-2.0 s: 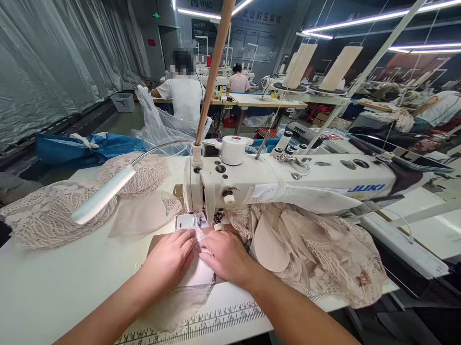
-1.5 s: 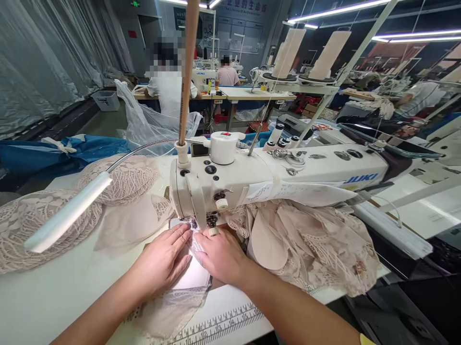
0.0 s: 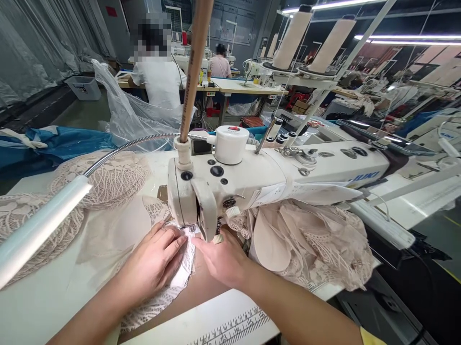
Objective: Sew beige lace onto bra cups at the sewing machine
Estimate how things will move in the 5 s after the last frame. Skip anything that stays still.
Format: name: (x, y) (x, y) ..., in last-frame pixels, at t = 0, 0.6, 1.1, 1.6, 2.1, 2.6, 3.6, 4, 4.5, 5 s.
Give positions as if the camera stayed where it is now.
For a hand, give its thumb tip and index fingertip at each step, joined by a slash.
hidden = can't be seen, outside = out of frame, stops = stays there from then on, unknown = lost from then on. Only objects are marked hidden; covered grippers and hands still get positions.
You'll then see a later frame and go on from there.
beige padded bra cup with lace: (166, 283) (164, 282) (165, 276) (163, 264) (161, 254) (158, 244) stops
left hand: (182, 251)/(190, 243) (180, 255)/(197, 246) (183, 252)/(196, 243) (181, 246)/(195, 241) (180, 246)/(187, 240) (176, 256)/(191, 247) (182, 253)/(194, 243) (184, 257)/(192, 241) (181, 263)/(193, 247) (183, 267)/(197, 259)
right hand: (205, 249)/(194, 243) (205, 248)/(194, 244) (204, 241)/(194, 236) (205, 244)/(195, 242) (205, 244)/(193, 238) (208, 251)/(197, 250) (209, 257)/(198, 257) (209, 249)/(195, 240) (209, 261)/(196, 260) (209, 258)/(196, 257)

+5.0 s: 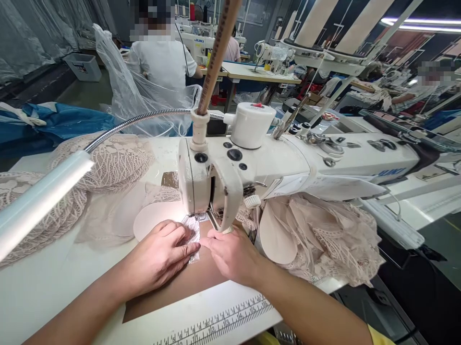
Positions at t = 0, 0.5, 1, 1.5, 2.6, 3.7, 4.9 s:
beige padded bra cup with lace: (162, 228) (163, 227) (162, 228) (162, 228) (162, 224) (159, 215) (164, 239)
left hand: (188, 254)/(202, 247) (186, 252)/(189, 251) (187, 245)/(183, 255) (186, 251)/(189, 255) (190, 242)/(200, 232) (185, 232)/(196, 229) (194, 249)/(202, 238)
right hand: (214, 246)/(201, 245) (214, 248)/(203, 251) (214, 246)/(201, 247) (210, 264)/(201, 262) (213, 259)/(208, 259) (211, 232)/(199, 222) (215, 242)/(210, 245)

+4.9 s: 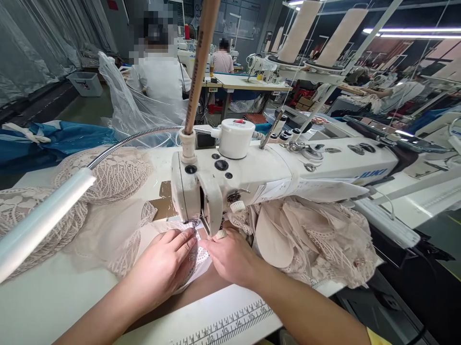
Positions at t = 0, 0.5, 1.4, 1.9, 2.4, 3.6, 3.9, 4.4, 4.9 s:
beige padded bra cup with lace: (162, 247) (152, 238) (145, 228) (141, 225) (124, 238) (159, 325) (163, 323) (166, 326) (167, 330)
small metal thread snips: (247, 244) (247, 244) (247, 244) (247, 244) (248, 252) (204, 266) (201, 265) (195, 268) (190, 259)
left hand: (191, 256)/(199, 245) (186, 248)/(195, 239) (174, 237)/(186, 236) (176, 233)/(180, 226) (164, 246)/(174, 240) (171, 275)/(173, 275) (174, 281)/(180, 287) (177, 280)/(151, 290) (183, 280)/(165, 296)
right hand: (212, 248)/(207, 252) (211, 250)/(202, 248) (207, 256)/(197, 250) (204, 258)/(200, 252) (245, 285)/(243, 288) (214, 271)/(198, 253) (192, 274)/(182, 254) (187, 274)/(178, 266) (180, 274)/(175, 256)

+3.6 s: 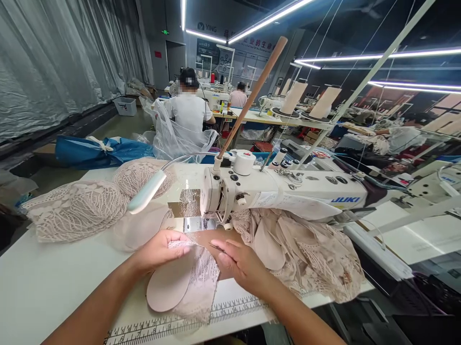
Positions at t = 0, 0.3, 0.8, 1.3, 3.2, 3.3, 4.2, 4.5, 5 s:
beige padded bra cup with lace: (180, 283) (182, 283) (184, 285) (185, 286) (199, 298) (200, 297) (223, 296) stops
beige padded bra cup with lace: (140, 227) (140, 227) (140, 227) (140, 227) (140, 227) (140, 227) (165, 280) (167, 286) (167, 286)
small metal thread snips: (215, 249) (212, 248) (208, 249) (205, 243) (208, 254) (211, 245) (200, 243) (200, 241) (207, 240)
left hand: (193, 248)/(192, 253) (195, 251)/(196, 260) (196, 254)/(176, 260) (200, 253)/(186, 265) (201, 260)/(186, 275) unknown
right hand: (222, 254)/(210, 241) (205, 254)/(198, 241) (202, 253)/(195, 248) (197, 252)/(193, 241) (201, 254)/(196, 253) (204, 249)/(199, 244) (191, 249)/(196, 256) (191, 250)/(191, 251) (202, 243)/(195, 238)

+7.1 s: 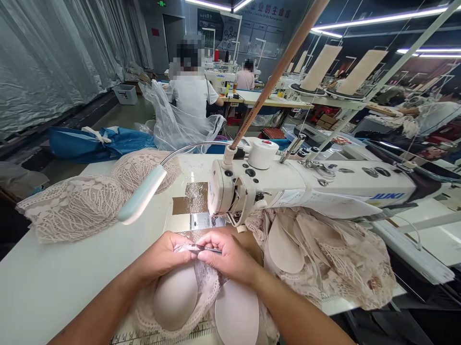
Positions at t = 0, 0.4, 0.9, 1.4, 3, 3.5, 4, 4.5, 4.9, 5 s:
beige padded bra cup with lace: (239, 311) (239, 311) (239, 311) (239, 311) (143, 172) (147, 171) stops
beige padded bra cup with lace: (175, 295) (174, 298) (175, 302) (181, 293) (78, 210) stops
small metal thread snips: (207, 249) (209, 250) (200, 245) (212, 244) hidden (293, 249) (344, 255) (376, 324) (289, 297) (276, 294)
beige lace cup piece: hidden hidden hidden hidden hidden (294, 279) (312, 277) (325, 310) (186, 322) (152, 325)
left hand: (200, 253)/(185, 262) (201, 256)/(179, 263) (204, 254)/(184, 266) (172, 218)/(184, 235) (77, 201)/(73, 199) unknown
right hand: (198, 255)/(196, 247) (200, 255)/(197, 251) (196, 254)/(196, 244) (207, 252)/(208, 255) (144, 194)/(133, 188) (290, 251)/(285, 242) (345, 255)/(341, 263) (391, 342)/(355, 333) (293, 304)/(270, 297) (276, 304)/(255, 295)

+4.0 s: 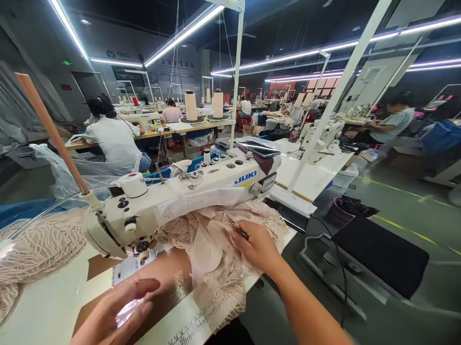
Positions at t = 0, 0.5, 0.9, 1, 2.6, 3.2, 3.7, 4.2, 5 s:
small metal thread snips: (241, 231) (243, 274) (197, 294) (187, 299) (179, 267) stops
beige lace cup piece: (216, 264) (206, 288) outside outside outside (243, 280) outside outside outside
left hand: (164, 297)/(170, 281) (172, 285)/(182, 322) unknown
right hand: (232, 232)/(235, 240) (230, 283)/(228, 291) (185, 300)/(177, 306) (171, 311)/(164, 314) outside (211, 306)/(210, 272) outside outside outside

